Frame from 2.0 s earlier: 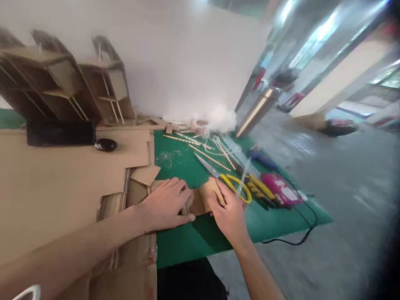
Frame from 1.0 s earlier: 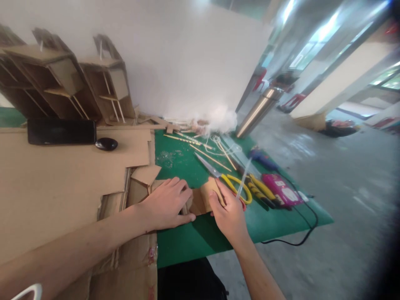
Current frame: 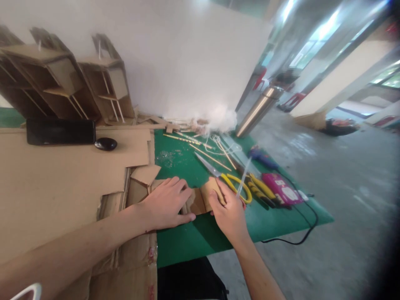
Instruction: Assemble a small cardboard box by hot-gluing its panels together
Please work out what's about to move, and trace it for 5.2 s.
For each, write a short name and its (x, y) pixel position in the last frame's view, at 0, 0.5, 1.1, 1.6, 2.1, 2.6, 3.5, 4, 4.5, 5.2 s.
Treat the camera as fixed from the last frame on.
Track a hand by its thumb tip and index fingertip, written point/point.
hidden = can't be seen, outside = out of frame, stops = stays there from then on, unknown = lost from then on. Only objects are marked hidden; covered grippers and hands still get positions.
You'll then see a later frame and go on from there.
small folded cardboard box: (201, 198) (201, 198) (201, 198) (201, 199) (200, 198) (200, 198) (200, 198) (197, 185) (197, 193) (198, 204)
left hand: (194, 218)/(187, 200) (193, 217)/(188, 200) (193, 217)/(188, 201) (194, 218)/(187, 201) (194, 218)/(189, 199) (193, 218)/(189, 199) (192, 214)/(191, 197) (203, 208)/(205, 186) (198, 220)/(204, 178) (199, 224)/(206, 187)
right hand: (211, 190)/(210, 178) (213, 189)/(211, 177) (211, 190)/(210, 178) (210, 190)/(207, 178) (207, 190)/(205, 177) (206, 191)/(202, 179) (218, 192)/(207, 180) (208, 216)/(214, 177) (204, 214)/(210, 182) (204, 222)/(208, 189)

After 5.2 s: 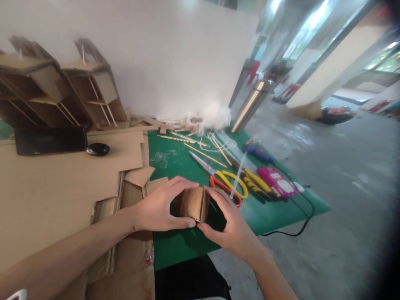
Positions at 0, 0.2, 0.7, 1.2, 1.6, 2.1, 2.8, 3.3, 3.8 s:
blue hot glue gun: (258, 151) (258, 151) (258, 151) (258, 151) (258, 151) (258, 151) (278, 136) (345, 147) (246, 213)
left hand: (194, 224)/(200, 186) (193, 225)/(200, 189) (197, 235)/(199, 188) stops
right hand: (200, 221)/(202, 188) (199, 222)/(201, 189) (196, 223)/(198, 191) (195, 224)/(196, 191) (193, 234)/(199, 191) (259, 148)/(261, 143) (275, 139)/(277, 140) (310, 157)/(301, 168) (234, 232)/(258, 244)

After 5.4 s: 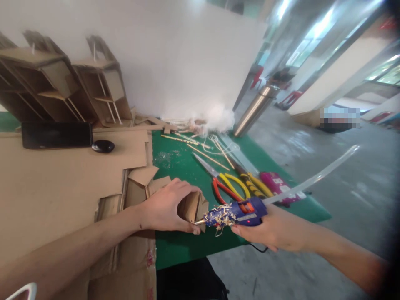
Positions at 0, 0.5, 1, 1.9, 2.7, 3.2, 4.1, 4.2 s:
blue hot glue gun: (239, 213) (239, 213) (238, 212) (238, 209) (238, 205) (237, 205) (237, 200) (237, 200)
right hand: (238, 236)/(240, 249) (237, 235)/(240, 246) (237, 232)/(240, 244) (249, 232)/(241, 242) (257, 226)/(239, 235) (260, 221)/(241, 233) (256, 222)/(244, 233) (254, 225)/(243, 232)

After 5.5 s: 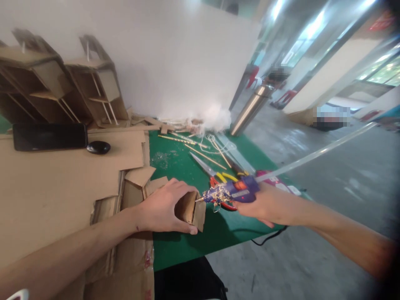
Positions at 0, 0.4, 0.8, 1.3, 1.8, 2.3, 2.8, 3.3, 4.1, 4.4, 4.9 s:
blue hot glue gun: (233, 192) (233, 190) (232, 189) (232, 187) (241, 194) (235, 202) (236, 193) (235, 187) stops
right hand: (244, 214)/(256, 221) (249, 212)/(256, 219) (250, 210)/(252, 221) (252, 206)/(250, 218) (234, 209)/(250, 223) (228, 221)/(249, 229) (227, 208)/(262, 223) (225, 200)/(266, 217) (225, 201)/(256, 216) (226, 202)/(266, 217) (226, 204)/(262, 219)

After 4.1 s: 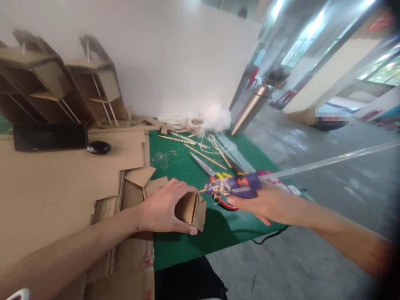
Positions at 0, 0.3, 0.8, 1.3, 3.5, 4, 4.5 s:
blue hot glue gun: (234, 187) (234, 186) (234, 186) (234, 190) (288, 144) (273, 148) (261, 151)
right hand: (225, 201)/(256, 215) (226, 202)/(266, 217) (226, 203)/(263, 219) (244, 213)/(228, 216) (278, 148)/(279, 149) unknown

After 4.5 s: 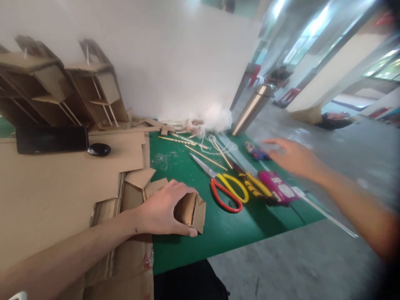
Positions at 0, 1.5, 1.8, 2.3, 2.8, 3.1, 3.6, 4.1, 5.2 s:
small folded cardboard box: (191, 212) (194, 206) (195, 206) (195, 205) (195, 205) (198, 202) (203, 194) (209, 187) (202, 208)
small flat cardboard panel: (157, 187) (157, 187) (157, 187) (157, 187) (157, 187) (157, 187) (167, 194) (172, 193) (194, 222)
left hand: (197, 238)/(199, 197) (189, 227)/(195, 184) (187, 221)/(191, 196) (187, 220)/(190, 198) (187, 220)/(188, 198) (193, 223)/(189, 191) (183, 216)/(181, 179) (175, 206)/(179, 186) (180, 229)/(195, 185)

